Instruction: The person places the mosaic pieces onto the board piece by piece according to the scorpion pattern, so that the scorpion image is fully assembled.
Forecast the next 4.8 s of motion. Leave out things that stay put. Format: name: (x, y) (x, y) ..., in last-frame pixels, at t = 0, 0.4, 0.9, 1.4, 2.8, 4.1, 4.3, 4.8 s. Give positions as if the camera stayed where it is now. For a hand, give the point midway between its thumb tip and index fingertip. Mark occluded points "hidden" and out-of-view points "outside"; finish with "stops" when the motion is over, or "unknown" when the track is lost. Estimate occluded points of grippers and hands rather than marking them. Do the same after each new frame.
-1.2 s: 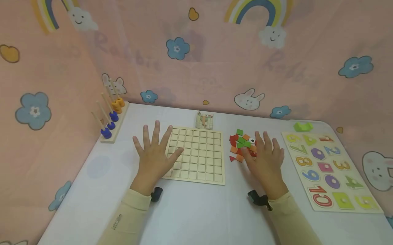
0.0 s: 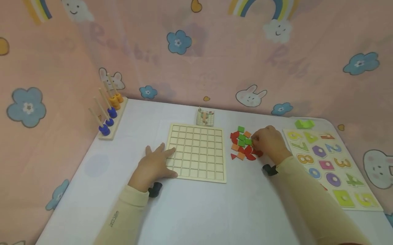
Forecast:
white googly-eye tile: (250, 136) (248, 135) hidden hidden (190, 128) stops
white googly-eye tile: hidden hidden (261, 148) (261, 148) hidden (264, 148) (263, 146) (210, 131)
right hand: (257, 141) (253, 136) (206, 131) (202, 133) (229, 113) (268, 152) (267, 148) (216, 132)

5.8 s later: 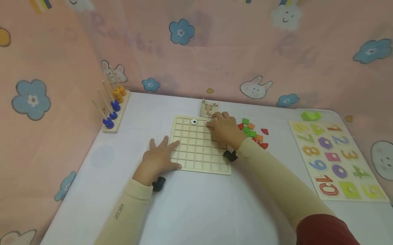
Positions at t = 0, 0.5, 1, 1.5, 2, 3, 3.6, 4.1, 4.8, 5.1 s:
red quarter-circle tile: (265, 131) (265, 131) (263, 131) (264, 131) (264, 132) (178, 125) stops
right hand: (214, 126) (238, 120) (267, 135) (268, 135) (268, 136) (184, 127) (188, 123) (235, 122) (246, 124) (246, 125)

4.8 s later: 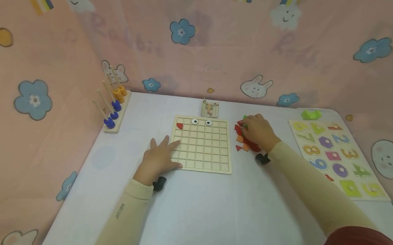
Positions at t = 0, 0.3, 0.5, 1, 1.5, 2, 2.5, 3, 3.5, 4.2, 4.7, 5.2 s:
red quarter-circle tile: (240, 123) (240, 123) (239, 123) (240, 123) (225, 126) (222, 129) stops
right hand: (246, 125) (246, 126) (246, 126) (246, 126) (229, 130) (227, 132) (233, 129) (255, 136) (257, 142) (253, 144) stops

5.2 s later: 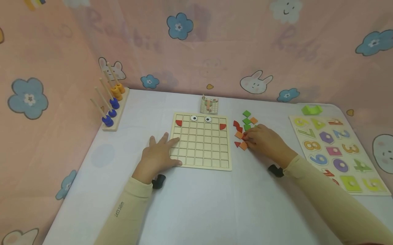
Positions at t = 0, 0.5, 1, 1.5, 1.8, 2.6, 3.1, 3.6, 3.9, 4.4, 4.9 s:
red quarter-circle tile: (245, 136) (249, 139) (204, 118) (184, 120) stops
right hand: (250, 142) (254, 141) (212, 122) (193, 120) (193, 121) (194, 115) (248, 119) (271, 140) (273, 144) stops

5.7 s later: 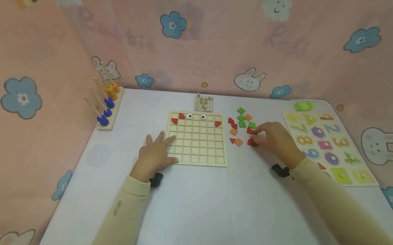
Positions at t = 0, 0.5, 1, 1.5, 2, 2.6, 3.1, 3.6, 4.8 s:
red quarter-circle tile: (255, 133) (205, 136) stops
green square tile: (242, 124) (242, 124) (242, 124) (242, 124) (242, 124) (242, 125) (241, 125) (243, 125) (204, 127)
right hand: (257, 137) (210, 138) (207, 139) (208, 139) (210, 138) (243, 127) (245, 130) (250, 128) (211, 130)

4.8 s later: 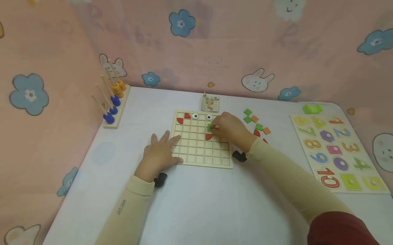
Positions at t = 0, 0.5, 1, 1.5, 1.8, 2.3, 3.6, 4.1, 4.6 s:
red quarter-circle tile: (257, 133) (257, 133) (256, 134) (256, 134) (256, 135) (256, 137) (208, 123) stops
right hand: (217, 130) (216, 133) (235, 126) (260, 136) (259, 139) (258, 140) (215, 126) (237, 117) (251, 129)

